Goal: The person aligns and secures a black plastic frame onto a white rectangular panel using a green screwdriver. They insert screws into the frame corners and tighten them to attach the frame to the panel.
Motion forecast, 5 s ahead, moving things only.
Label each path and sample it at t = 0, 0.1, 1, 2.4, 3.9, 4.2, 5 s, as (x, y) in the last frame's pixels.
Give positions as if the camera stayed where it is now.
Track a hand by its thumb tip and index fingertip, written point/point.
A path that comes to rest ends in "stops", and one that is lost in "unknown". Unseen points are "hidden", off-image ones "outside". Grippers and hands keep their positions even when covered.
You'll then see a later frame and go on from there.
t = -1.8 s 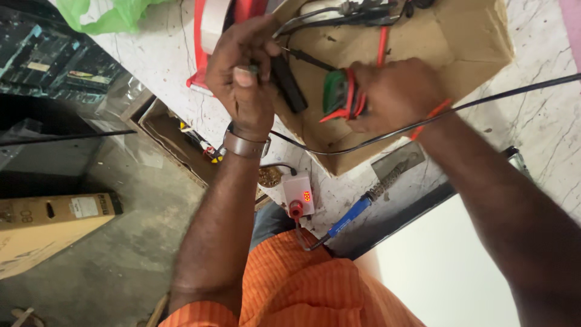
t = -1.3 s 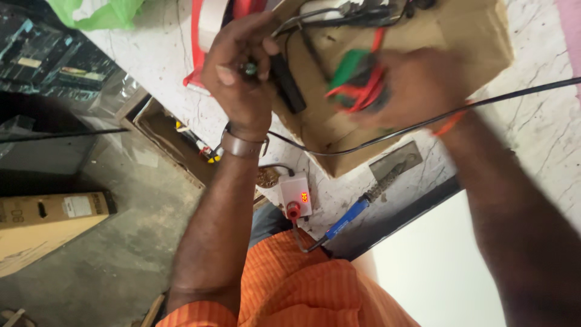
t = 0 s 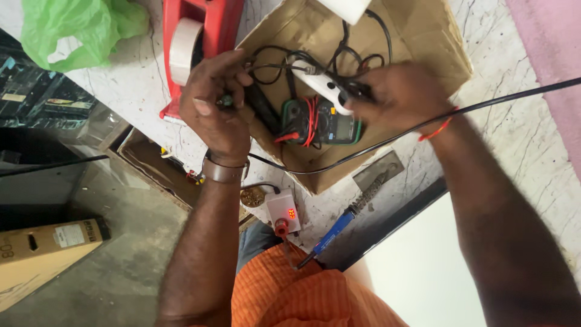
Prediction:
green multimeter with red leads: (321, 122) (321, 122) (321, 122) (309, 125) (353, 60) (366, 72) (366, 72)
right hand: (359, 100)/(369, 87) (386, 54)/(382, 48) (412, 22)/(410, 34) (320, 154)/(328, 107) (342, 68)/(375, 50) (280, 122)/(292, 98) (293, 118)/(286, 90)

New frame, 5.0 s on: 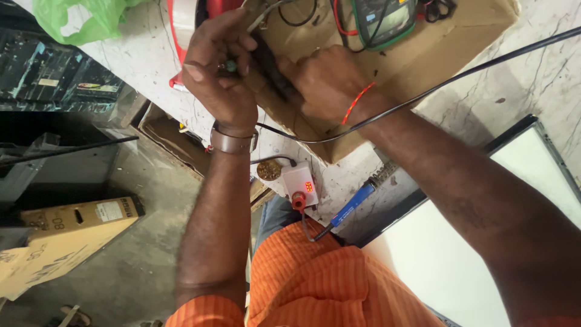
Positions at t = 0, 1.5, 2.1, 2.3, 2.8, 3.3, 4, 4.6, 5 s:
green screwdriver: (230, 66) (231, 196) outside outside outside outside outside (413, 270) (408, 252)
left hand: (186, 66)/(237, 15) (198, 191)/(235, 156) outside (459, 290)/(467, 277) (461, 248)/(464, 249) (447, 294)/(449, 295) (387, 312)/(392, 317) (372, 254)/(364, 238) (382, 232)/(382, 221)
right hand: (301, 91)/(291, 60) (500, 280)/(496, 272) outside outside outside outside outside (399, 255)/(399, 256) (396, 238)/(396, 238)

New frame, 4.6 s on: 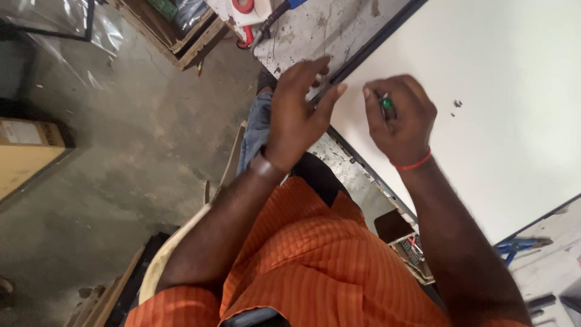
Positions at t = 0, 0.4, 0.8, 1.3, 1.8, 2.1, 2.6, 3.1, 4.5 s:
green screwdriver: (387, 104) (381, 83) (375, 85) (377, 80) (377, 79) (383, 75) (401, 77) (383, 75) (373, 74)
left hand: (339, 87)/(329, 65) (352, 74)/(352, 62) (347, 74)/(353, 57) (347, 73)/(353, 54) (347, 74)/(355, 57) (347, 75)/(354, 57) (345, 76)/(347, 58) stops
right hand: (371, 88)/(370, 87) (368, 69)/(368, 64) (362, 69)/(363, 67) (364, 67)/(363, 64) (366, 68)/(363, 65) (363, 64)/(368, 57) (399, 78)/(428, 58) (385, 79)/(398, 57) (374, 83)/(382, 56)

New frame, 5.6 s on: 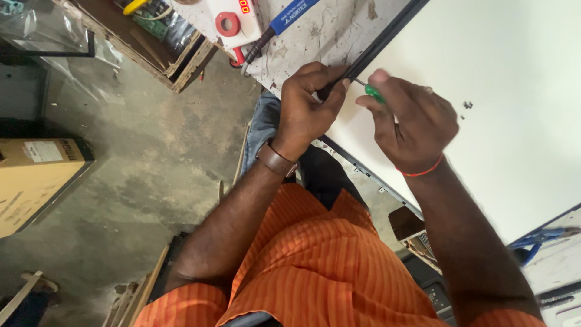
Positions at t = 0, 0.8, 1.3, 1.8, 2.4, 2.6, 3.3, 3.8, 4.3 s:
green screwdriver: (373, 92) (395, 127) (496, 144) (488, 135) (476, 142) (472, 144) outside outside outside
left hand: (346, 83)/(347, 67) (341, 91)/(349, 76) (334, 106)/(331, 87) (379, 89)/(378, 63) (433, 17)/outside (437, 5)/outside outside outside outside
right hand: (360, 95)/(378, 77) (397, 120)/(406, 107) (478, 138)/(486, 132) (475, 124)/(480, 126) (465, 131)/(469, 129) (470, 133)/(471, 132) outside outside outside

